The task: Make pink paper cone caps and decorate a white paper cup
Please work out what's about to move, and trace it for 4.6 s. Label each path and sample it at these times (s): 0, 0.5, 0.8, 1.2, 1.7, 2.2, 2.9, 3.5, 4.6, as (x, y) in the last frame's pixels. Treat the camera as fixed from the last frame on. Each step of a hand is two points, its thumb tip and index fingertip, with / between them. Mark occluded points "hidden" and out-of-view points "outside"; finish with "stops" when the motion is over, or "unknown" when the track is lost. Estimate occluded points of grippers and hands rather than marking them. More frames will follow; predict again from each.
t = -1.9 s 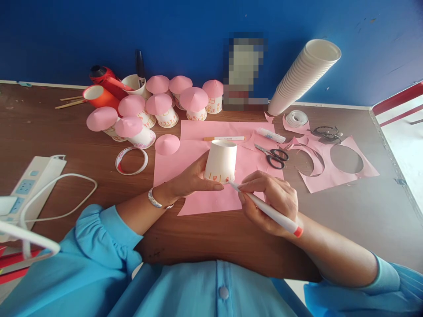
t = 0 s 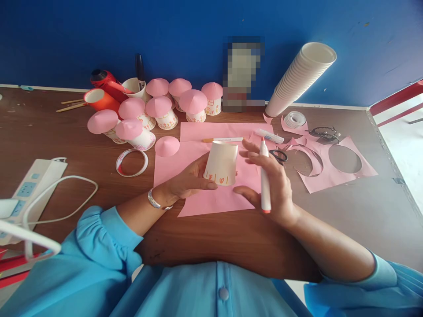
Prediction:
white marker with red end: (265, 175) (248, 174) (279, 207) (267, 214) stops
left hand: (221, 187)/(231, 158) (230, 193)/(234, 154) (226, 186)/(228, 157) (227, 186)/(228, 160) stops
right hand: (235, 186)/(244, 158) (229, 182)/(233, 156) (254, 193)/(243, 175) (243, 194)/(242, 197) (242, 194)/(241, 198) (241, 194)/(240, 198) (241, 195)/(238, 197) (241, 193)/(237, 196) (242, 193)/(239, 199)

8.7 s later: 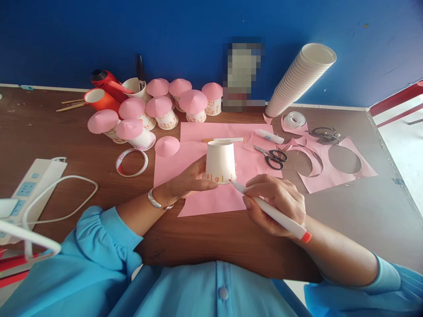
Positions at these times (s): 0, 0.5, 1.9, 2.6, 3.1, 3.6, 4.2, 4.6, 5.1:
white paper cup with drawn hearts: (221, 162) (221, 163) (221, 164) (221, 164) (221, 164) (221, 164) (221, 164) (220, 164) (222, 171)
white marker with red end: (272, 212) (271, 213) (271, 211) (272, 215) (271, 214) (271, 213) (270, 214) (274, 215) (255, 172)
left hand: (223, 186)/(231, 161) (225, 186)/(233, 163) (224, 186)/(233, 162) (225, 187)/(233, 161) (224, 187)/(232, 160) (224, 188)/(231, 161) (224, 188)/(229, 165) (222, 188)/(230, 163) (218, 194)/(235, 169)
right hand: (248, 192)/(247, 198) (246, 193)/(244, 200) (246, 191)/(245, 198) (246, 193)/(244, 201) (247, 193)/(245, 201) (245, 192)/(244, 200) (245, 194)/(243, 203) (251, 197)/(246, 200) (226, 191)/(238, 156)

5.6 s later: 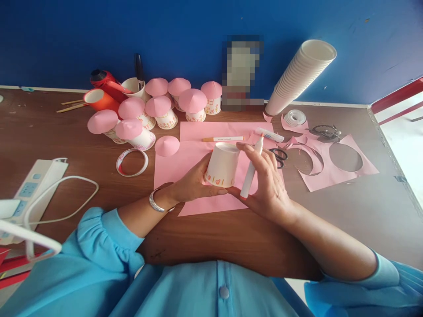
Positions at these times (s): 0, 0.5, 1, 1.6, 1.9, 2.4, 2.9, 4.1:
white paper cup with drawn hearts: (222, 165) (217, 158) (218, 159) stops
white marker with red end: (252, 166) (271, 211) (263, 212) (259, 210) stops
left hand: (229, 192)/(230, 155) (225, 183)/(226, 149) (226, 186)/(225, 158) stops
right hand: (229, 185)/(245, 148) (250, 199)/(242, 191) (241, 196)/(237, 196) (239, 195)/(235, 196) (238, 192)/(236, 194) (239, 194)/(235, 197) stops

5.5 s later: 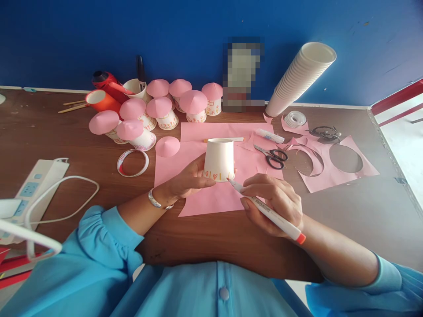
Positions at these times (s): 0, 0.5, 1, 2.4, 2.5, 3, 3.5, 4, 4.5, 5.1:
white marker with red end: (268, 212) (268, 212) (267, 212) (266, 211) (266, 211) (265, 214) (265, 213) (265, 214) (265, 214) (260, 172)
right hand: (244, 196)/(243, 197) (244, 195)/(242, 198) (243, 196)/(241, 198) (244, 193)/(240, 196) (243, 193)/(241, 197) (243, 196)/(238, 201) (242, 196)/(238, 200) (242, 195)/(239, 200) (242, 197)/(238, 202) (228, 195)/(243, 159)

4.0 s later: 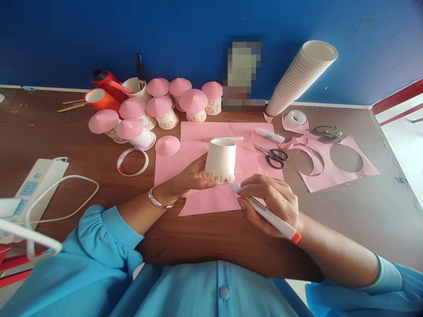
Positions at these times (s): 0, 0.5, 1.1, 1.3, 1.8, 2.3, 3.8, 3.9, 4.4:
white marker with red end: (266, 213) (265, 213) (261, 171) (255, 172) (263, 177) (265, 214) (256, 214) stops
left hand: (225, 184)/(232, 162) (226, 184)/(235, 161) (220, 188)/(234, 165) (220, 194)/(235, 164) (227, 190)/(229, 154) (226, 185)/(226, 160) stops
right hand: (243, 195)/(239, 199) (242, 196)/(238, 201) (229, 194)/(243, 159) (226, 188)/(238, 156) (237, 190)/(247, 160) (244, 208)/(237, 190) (235, 197)/(234, 198) stops

